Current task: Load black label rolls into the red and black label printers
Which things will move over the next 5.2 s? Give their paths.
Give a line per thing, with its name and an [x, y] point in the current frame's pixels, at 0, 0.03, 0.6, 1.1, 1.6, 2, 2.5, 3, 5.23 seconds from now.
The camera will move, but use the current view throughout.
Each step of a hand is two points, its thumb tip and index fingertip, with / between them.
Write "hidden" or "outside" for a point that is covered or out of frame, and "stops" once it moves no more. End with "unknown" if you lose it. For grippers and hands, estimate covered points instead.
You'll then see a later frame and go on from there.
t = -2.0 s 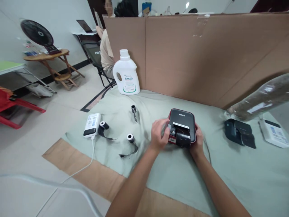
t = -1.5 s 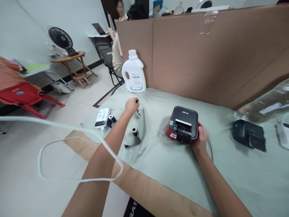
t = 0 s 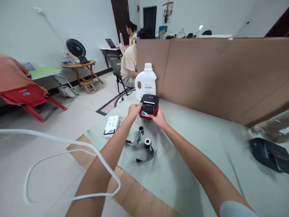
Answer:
small black label printer: [269, 154] [269, 154] [269, 154] [244, 145] [195, 134] [199, 135] [198, 135] [198, 135] hidden
left hand: [143, 104]/[144, 107] [142, 104]/[143, 108] [194, 153]/[197, 144] [220, 210]/[223, 189] [215, 202]/[217, 192] [189, 132]/[191, 129] [189, 130]/[190, 128] [190, 129]/[191, 128] [140, 107]/[138, 102]
right hand: [149, 114]/[155, 102] [148, 114]/[153, 103] [217, 132]/[230, 125] [233, 142]/[245, 136] [191, 130]/[206, 124] [210, 132]/[206, 128] [208, 133]/[201, 130] [208, 133]/[203, 130] unknown

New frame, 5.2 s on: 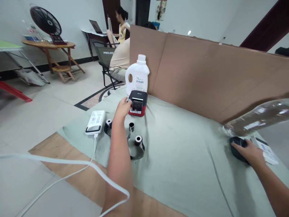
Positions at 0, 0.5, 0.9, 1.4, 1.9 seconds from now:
red label printer with black lid: [138, 103] [137, 103] [144, 102] [185, 129] [184, 130]
left hand: [131, 102]/[129, 97] [131, 103]/[131, 99] [140, 104]/[142, 100] [177, 126]/[176, 127] [178, 128]/[175, 130]

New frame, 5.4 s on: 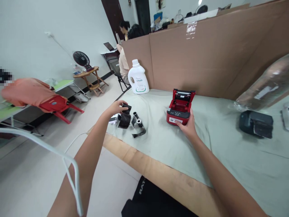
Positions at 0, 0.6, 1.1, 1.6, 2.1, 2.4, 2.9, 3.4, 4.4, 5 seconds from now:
black label roll with white core: [140, 124] [140, 124] [140, 124] [140, 124] [140, 124] [140, 124] [141, 124] [163, 111] [181, 107] [182, 111]
black label roll with long tail: [126, 110] [126, 114] [127, 114] [132, 118] [133, 119] [133, 120] [132, 118] stops
left hand: [129, 109]/[128, 105] [129, 115]/[128, 112] [129, 115]/[128, 112] [132, 117]/[133, 114] [138, 115]/[137, 111] [136, 116]/[138, 112] [141, 121]/[141, 120] [161, 116]/[158, 109] [176, 122]/[171, 112] [162, 113]/[160, 106]
right hand: [175, 121]/[189, 107] [175, 121]/[189, 107] [175, 121]/[189, 107] [175, 121]/[189, 107] [175, 121]/[189, 107] [175, 121]/[189, 107] [177, 120]/[191, 107] [177, 113]/[175, 114] [186, 106]/[182, 101] [191, 115]/[182, 112]

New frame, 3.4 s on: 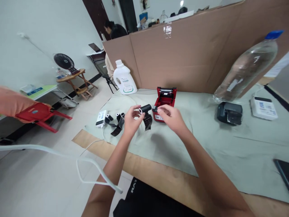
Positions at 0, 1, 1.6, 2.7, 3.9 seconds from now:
black label roll with white core: [145, 109] [164, 104] [165, 108] [161, 105] [162, 112]
left hand: [144, 114]/[141, 108] [160, 118]/[155, 110] [147, 112]/[145, 104] [158, 118]/[154, 115] [160, 119]/[161, 118]
right hand: [157, 110]/[156, 111] [167, 102]/[164, 98] [172, 110]/[164, 108] [165, 108]/[159, 106] [172, 88]/[171, 89]

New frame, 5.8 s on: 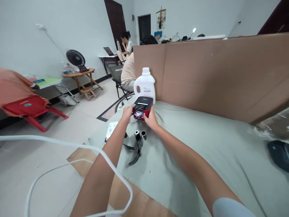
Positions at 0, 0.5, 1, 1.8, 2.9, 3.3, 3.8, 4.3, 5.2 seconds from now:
small black label printer: [279, 154] [279, 154] [286, 157] [190, 130] [190, 132] [191, 132] [190, 132] [190, 132] [195, 132]
left hand: [137, 105]/[137, 105] [149, 113]/[149, 106] [206, 180]/[204, 163] [206, 178]/[203, 164] [178, 132]/[183, 126] [178, 132]/[184, 126] [178, 132]/[183, 125] stops

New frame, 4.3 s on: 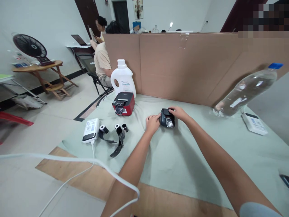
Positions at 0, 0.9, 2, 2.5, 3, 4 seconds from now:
red label printer with black lid: [124, 104] [124, 104] [124, 103] [135, 104] [173, 123] [173, 121]
small black label printer: [167, 118] [171, 118] [232, 130] stops
left hand: [157, 119]/[161, 114] [156, 120]/[160, 115] [114, 97]/[114, 94] [127, 103]/[128, 102] [164, 121]/[167, 118] [161, 123]/[164, 118]
right hand: [169, 110]/[167, 109] [165, 117]/[172, 110] [135, 113]/[137, 103] unknown

